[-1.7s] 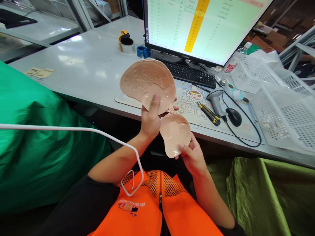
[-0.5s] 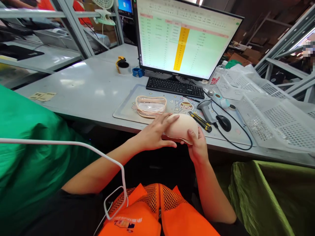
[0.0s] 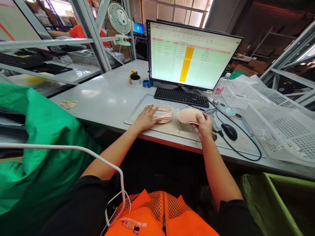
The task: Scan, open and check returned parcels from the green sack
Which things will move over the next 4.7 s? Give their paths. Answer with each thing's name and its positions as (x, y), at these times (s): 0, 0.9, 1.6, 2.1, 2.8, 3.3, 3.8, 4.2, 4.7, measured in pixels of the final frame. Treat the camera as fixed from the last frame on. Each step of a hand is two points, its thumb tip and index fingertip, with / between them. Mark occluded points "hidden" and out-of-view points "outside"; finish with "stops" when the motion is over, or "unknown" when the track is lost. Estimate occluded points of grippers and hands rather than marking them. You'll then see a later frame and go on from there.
beige adhesive bra cups: (190, 116) hidden (170, 123) (166, 135) (156, 115) (151, 115) stops
clear zip pouch with peach trim: (161, 114) (162, 117) (169, 124) (170, 136) (155, 115) (151, 114) stops
pale blue label roll: (230, 111) (230, 111) (230, 111) (230, 111) (230, 111) (231, 111) (236, 114) (237, 113) (234, 106)
left hand: (160, 119)/(157, 108) (155, 110)/(150, 108) (156, 115)/(157, 112) (149, 119)/(155, 119) (146, 106)/(147, 108) (216, 105)/(219, 104) (235, 116)/(237, 113) (239, 113)/(235, 115) (232, 110)/(236, 101)

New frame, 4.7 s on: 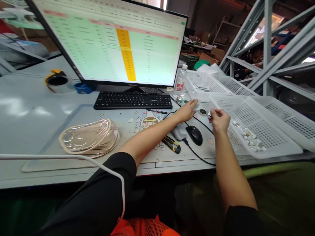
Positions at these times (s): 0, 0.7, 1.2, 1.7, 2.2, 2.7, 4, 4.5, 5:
pale blue label roll: (196, 105) hidden hidden (195, 111) stops
small white sticker label: (210, 114) (166, 113) (176, 118) (126, 143) (112, 150) (112, 150) (120, 146) stops
black marker pen: (157, 111) (157, 111) (157, 111) (152, 111) (126, 166) (136, 135) (140, 140) stops
black pen cap: hidden hidden hidden hidden (101, 179) (114, 169) (121, 167) stops
left hand: (194, 111)/(197, 99) (190, 102)/(191, 103) (180, 103)/(181, 107) (127, 147)/(129, 144) (101, 185)/(110, 183) (113, 173)/(113, 169) (120, 170)/(118, 164) stops
right hand: (209, 109)/(210, 111) (164, 111)/(171, 111) (176, 116)/(183, 116) (149, 120)/(152, 114) (98, 182)/(100, 180) (116, 145)/(120, 141) (124, 144)/(125, 147) (123, 147)/(124, 149) (122, 148)/(124, 150)

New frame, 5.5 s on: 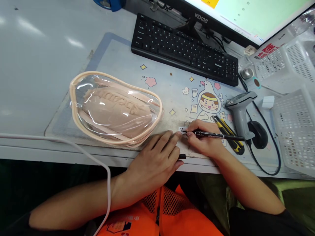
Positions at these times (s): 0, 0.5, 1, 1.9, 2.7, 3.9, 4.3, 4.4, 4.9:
beige adhesive bra cups: (117, 109) (117, 109) (117, 109) (117, 109) (128, 114) (141, 108) (145, 114) (146, 114) (148, 112)
clear zip pouch with peach trim: (116, 109) (116, 109) (116, 109) (116, 109) (127, 114) (141, 108) (145, 114) (146, 115) (148, 113)
small white sticker label: (183, 130) (183, 130) (183, 130) (185, 133) (185, 133) (168, 129) (149, 131) (145, 131) (134, 129)
black marker pen: (216, 136) (217, 135) (216, 135) (237, 190) (204, 108) (218, 134) stops
black pen cap: (182, 156) (182, 156) (181, 156) (182, 171) (201, 102) hidden hidden hidden hidden
left hand: (181, 160)/(174, 151) (182, 160)/(174, 150) (181, 160)/(175, 150) (186, 180)/(180, 166) (86, 178)/(96, 123) (127, 156)/(104, 87) (134, 163)/(111, 99) (138, 166)/(115, 104) (126, 146)/(110, 91)
right hand: (188, 133)/(189, 136) (190, 133)/(190, 136) (191, 132)/(192, 137) (230, 189)/(191, 188) (198, 120)/(197, 112) (167, 135)/(172, 140) (146, 153)/(145, 127) (140, 151)/(140, 117) (133, 138)/(137, 123)

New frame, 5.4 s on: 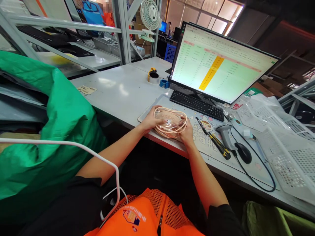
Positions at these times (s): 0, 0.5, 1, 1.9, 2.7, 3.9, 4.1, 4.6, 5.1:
beige adhesive bra cups: (170, 123) (183, 152) (173, 147) (177, 117) (186, 119) (183, 118) (188, 121) (185, 125) (184, 125)
clear zip pouch with peach trim: (170, 123) (184, 153) (173, 148) (177, 116) (186, 120) (183, 118) (188, 121) (185, 126) (184, 125)
small white sticker label: (169, 123) (177, 152) (173, 146) (175, 115) (188, 120) (185, 117) (190, 119) (185, 123) (185, 123)
left hand: (168, 121)/(162, 107) (175, 149)/(176, 126) (176, 140)/(174, 125) (169, 110)/(159, 107) (179, 126)/(166, 110) (180, 124)/(166, 117) (181, 123)/(171, 116) (178, 111)/(174, 116) (182, 100)/(180, 95)
right hand: (173, 123)/(178, 117) (182, 131)/(178, 130) (190, 133)/(190, 136) (174, 134)/(172, 140) (194, 133)/(196, 131) (186, 133)/(184, 134) (182, 135)/(179, 137) (240, 145)/(243, 141) (236, 150)/(238, 144)

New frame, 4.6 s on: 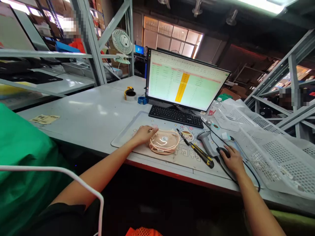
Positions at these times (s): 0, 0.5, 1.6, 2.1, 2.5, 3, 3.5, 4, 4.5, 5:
left hand: (156, 128)/(154, 132) (161, 115)/(159, 109) stops
right hand: (222, 150)/(224, 145) (220, 155)/(220, 149) (220, 156)/(221, 151) (220, 156)/(221, 150) (221, 152)/(222, 148) stops

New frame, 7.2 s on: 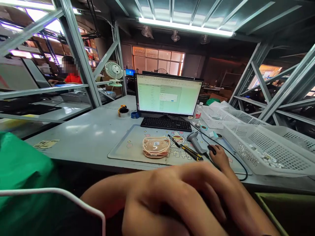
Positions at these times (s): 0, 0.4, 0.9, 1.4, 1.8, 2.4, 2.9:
left hand: outside (145, 126)/(145, 128) (148, 127)/(146, 123) stops
right hand: (211, 151)/(209, 146) (211, 151)/(210, 147) (184, 125)/(184, 120) (161, 127)/(161, 124) (158, 127)/(158, 125) (156, 124)/(158, 122) (164, 122)/(166, 121)

